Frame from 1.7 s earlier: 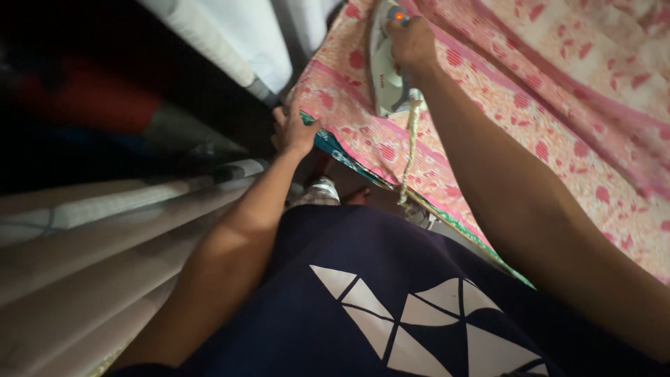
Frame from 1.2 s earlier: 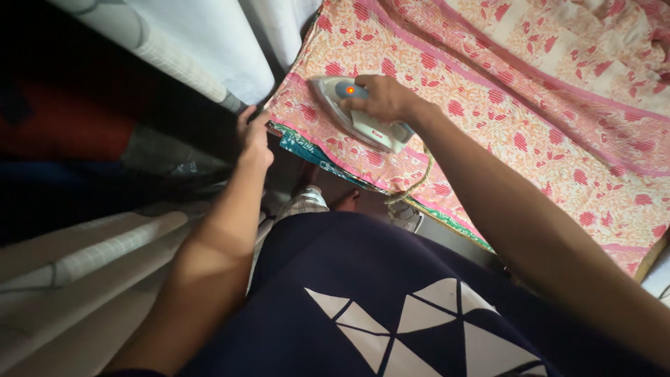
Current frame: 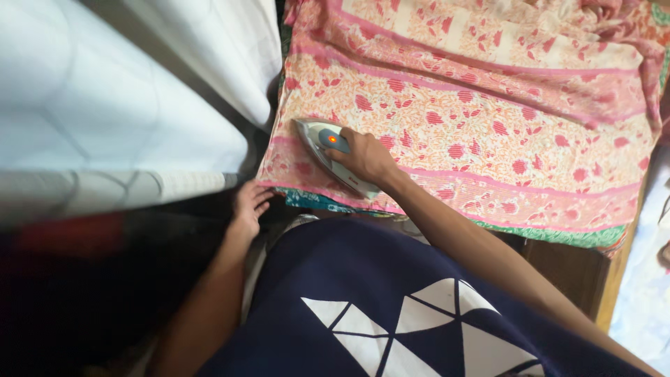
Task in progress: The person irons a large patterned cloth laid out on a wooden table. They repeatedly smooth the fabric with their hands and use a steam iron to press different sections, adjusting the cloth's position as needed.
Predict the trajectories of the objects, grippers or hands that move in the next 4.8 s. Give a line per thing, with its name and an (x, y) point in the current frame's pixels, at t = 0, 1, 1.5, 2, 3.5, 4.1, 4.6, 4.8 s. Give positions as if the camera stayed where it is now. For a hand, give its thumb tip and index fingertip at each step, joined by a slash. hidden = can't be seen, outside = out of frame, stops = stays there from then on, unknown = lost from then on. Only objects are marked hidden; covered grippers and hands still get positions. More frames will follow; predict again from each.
white and blue steam iron: (335, 155) (379, 144) (432, 172) (505, 185) (317, 151) (319, 92) (313, 152) (321, 153)
pink floral cloth: (471, 105) (460, 100) (461, 92) (470, 111) (453, 101) (450, 87) stops
left hand: (253, 181)/(262, 183) (277, 176)/(282, 163) (269, 178)/(275, 163) (280, 181)/(279, 167) (240, 160)/(236, 155) stops
right hand: (328, 155)/(340, 139) (378, 123)/(389, 134) (439, 161)/(447, 156) (510, 175)/(514, 177) (315, 160)/(317, 140) (309, 78)/(321, 74) (314, 159)/(313, 142) (323, 157)/(325, 142)

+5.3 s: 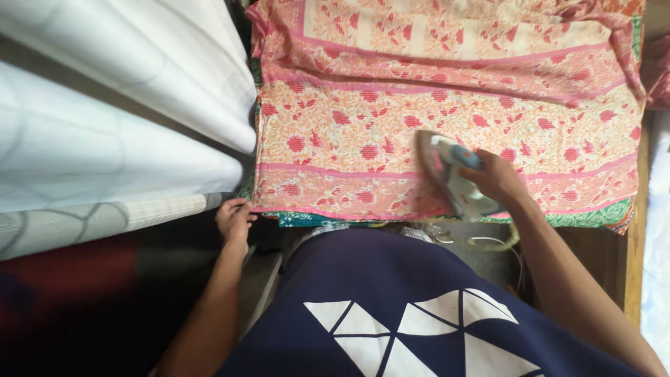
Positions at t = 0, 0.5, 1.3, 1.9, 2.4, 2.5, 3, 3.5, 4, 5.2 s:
white and blue steam iron: (459, 175) (532, 177) (532, 177) (551, 177) (625, 213) (651, 211) outside outside outside outside
pink floral cloth: (445, 99) (435, 100) (438, 98) (430, 102) (430, 102) (430, 102) (430, 102) (430, 102) (430, 102) (413, 100)
left hand: (249, 204)/(245, 201) (253, 223)/(247, 232) (346, 238)/(347, 239) (389, 211)/(385, 209) (381, 219)/(378, 215) (375, 223)/(372, 218) (378, 241)/(376, 235) (381, 252)/(380, 246) (391, 231)/(390, 226) (278, 189)/(267, 185)
right hand: (460, 172)/(469, 165) (563, 144)/(558, 158) (600, 179)/(592, 180) (554, 186)/(559, 177) (622, 221)/(610, 203) (643, 225)/(638, 204) outside (628, 138)/(641, 132) (622, 151)/(644, 141) (551, 191)/(551, 186)

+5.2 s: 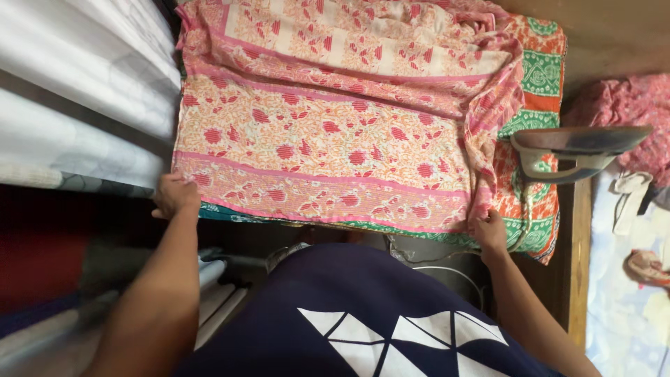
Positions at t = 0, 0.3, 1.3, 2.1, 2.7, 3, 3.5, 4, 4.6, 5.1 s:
pink floral cloth: (340, 110) (341, 109) (351, 87) (340, 90) (351, 99) (334, 107) (351, 114) (354, 133) (365, 154) (353, 174)
left hand: (195, 180)/(183, 174) (254, 163)/(252, 165) (320, 159)/(303, 125) (306, 134)/(284, 117) (336, 235)/(340, 236) (301, 134)/(268, 104) (313, 241)/(309, 244) (315, 147)/(294, 136) (295, 216)/(291, 215) (284, 145)/(287, 109)
right hand: (471, 219)/(474, 215) (434, 203)/(424, 203) (345, 218)/(325, 215) (356, 228)/(335, 219) (374, 133)/(377, 127) (361, 245)/(346, 246) (398, 156)/(407, 138) (394, 235)/(386, 221) (439, 200)/(440, 188) (420, 160)/(431, 137)

